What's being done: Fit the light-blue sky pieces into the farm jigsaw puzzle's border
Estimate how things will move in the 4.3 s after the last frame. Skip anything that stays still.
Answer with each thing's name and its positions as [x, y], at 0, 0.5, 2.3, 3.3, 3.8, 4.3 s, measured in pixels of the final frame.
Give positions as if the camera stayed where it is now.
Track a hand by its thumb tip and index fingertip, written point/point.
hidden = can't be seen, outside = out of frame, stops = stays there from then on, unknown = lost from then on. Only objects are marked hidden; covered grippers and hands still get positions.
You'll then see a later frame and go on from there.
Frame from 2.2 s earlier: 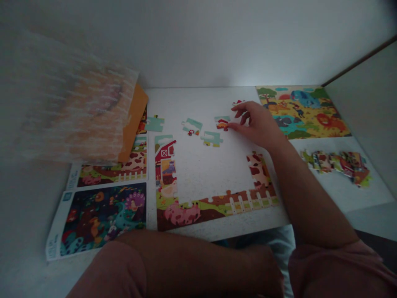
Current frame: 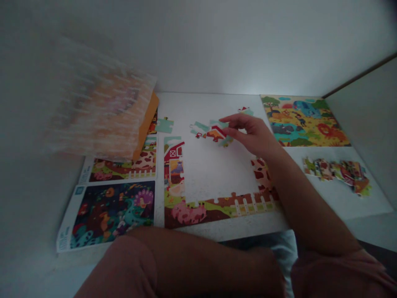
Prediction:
sky puzzle piece with red barn roof: [216, 132] [190, 145] stops
left hand: [271, 289]/[256, 297] [270, 271]/[269, 271] unknown
right hand: [217, 130]/[217, 123] [192, 139]/[195, 135] [198, 145]/[190, 146] [200, 146]/[190, 143] [244, 120]/[250, 114] [241, 120]/[248, 111]

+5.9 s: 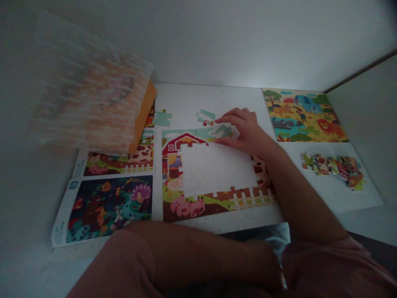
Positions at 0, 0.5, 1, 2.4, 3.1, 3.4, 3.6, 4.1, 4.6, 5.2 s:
sky puzzle piece with cloud: [223, 131] [219, 134] [210, 135] hidden [243, 132] [243, 132] [243, 132] [241, 133] [239, 136] [237, 141]
sky corner puzzle piece with tractor: [207, 118] [207, 118] [207, 118] [211, 118] [229, 117] [236, 120] [234, 119] [230, 119] stops
plain light-blue sky puzzle piece: [163, 118] [163, 118] [163, 118] [163, 118] [163, 118] [163, 118] [163, 118] [163, 118] [163, 118] [211, 104]
left hand: [270, 279]/[270, 275] [271, 285]/[257, 281] [269, 280]/[258, 286] [268, 280]/[254, 281] [264, 279]/[252, 282] [265, 278]/[253, 281] [266, 278]/[253, 281] [265, 281]/[252, 285] [245, 284]/[266, 278] [265, 267]/[256, 277]
right hand: [214, 139]/[210, 126] [213, 141]/[202, 129] [205, 147]/[197, 138] [217, 126]/[208, 112] [228, 123]/[234, 115] [240, 115]/[245, 112] [237, 116]/[242, 111] [238, 139]/[242, 130] [179, 130]/[177, 116] [206, 113]/[211, 94]

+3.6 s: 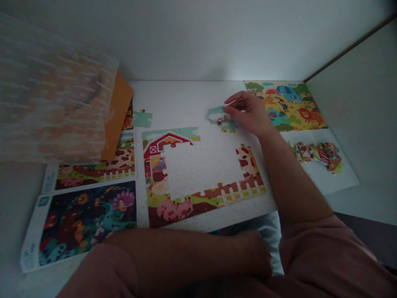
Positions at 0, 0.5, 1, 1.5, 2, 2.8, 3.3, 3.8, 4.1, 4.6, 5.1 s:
sky puzzle piece with cloud: [228, 127] [226, 128] [224, 132] [222, 137] [222, 137] [222, 137] [216, 131] [207, 131] stops
plain light-blue sky puzzle piece: [142, 119] [142, 119] [142, 119] [190, 101] [224, 128] [215, 156] [215, 156] [215, 156] [215, 156] [215, 157] [222, 130]
left hand: [261, 266]/[249, 271] [261, 269]/[248, 275] [241, 275]/[259, 268] [259, 256]/[252, 266] [256, 264]/[248, 269] stops
right hand: [221, 111]/[226, 105] [223, 135]/[228, 125] [162, 131]/[159, 116] [185, 110]/[190, 91] [224, 127]/[235, 120] [226, 147]/[225, 131] [217, 142]/[216, 128] [212, 139]/[204, 129] [211, 140]/[200, 134] [219, 164]/[211, 151] [222, 131]/[224, 124]

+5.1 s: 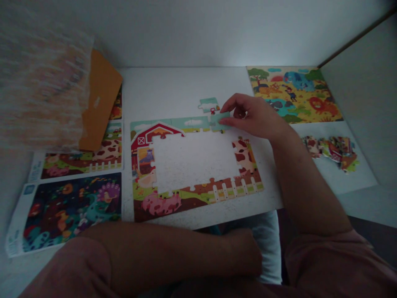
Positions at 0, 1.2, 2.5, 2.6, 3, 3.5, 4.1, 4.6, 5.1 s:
sky corner puzzle piece with tractor: [208, 105] [208, 105] [237, 110] [237, 115] [235, 121] [233, 122] [230, 113] stops
left hand: [249, 263]/[241, 266] [249, 263]/[242, 266] [247, 266]/[235, 267] [248, 264]/[237, 265] [249, 264]/[236, 268] [249, 267]/[237, 269] outside/[298, 288] outside/[29, 193] [162, 190]/[134, 160]
right hand: [217, 123]/[220, 115] [213, 131]/[209, 119] [237, 107]/[246, 103] [237, 110]/[245, 105] [230, 119]/[239, 115] [225, 121]/[235, 113] [376, 113]/[283, 102] outside/[367, 167] [243, 182]/[242, 155]

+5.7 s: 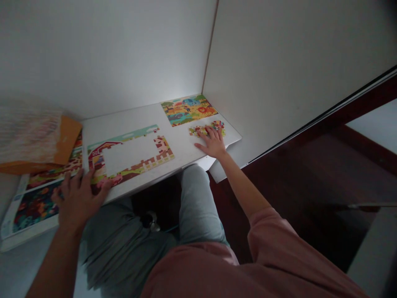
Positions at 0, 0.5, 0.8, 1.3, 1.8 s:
right hand: [195, 145]/[197, 132] [193, 147]/[204, 130] [198, 139]/[207, 128] [206, 132]/[205, 126] [201, 140]/[201, 135]

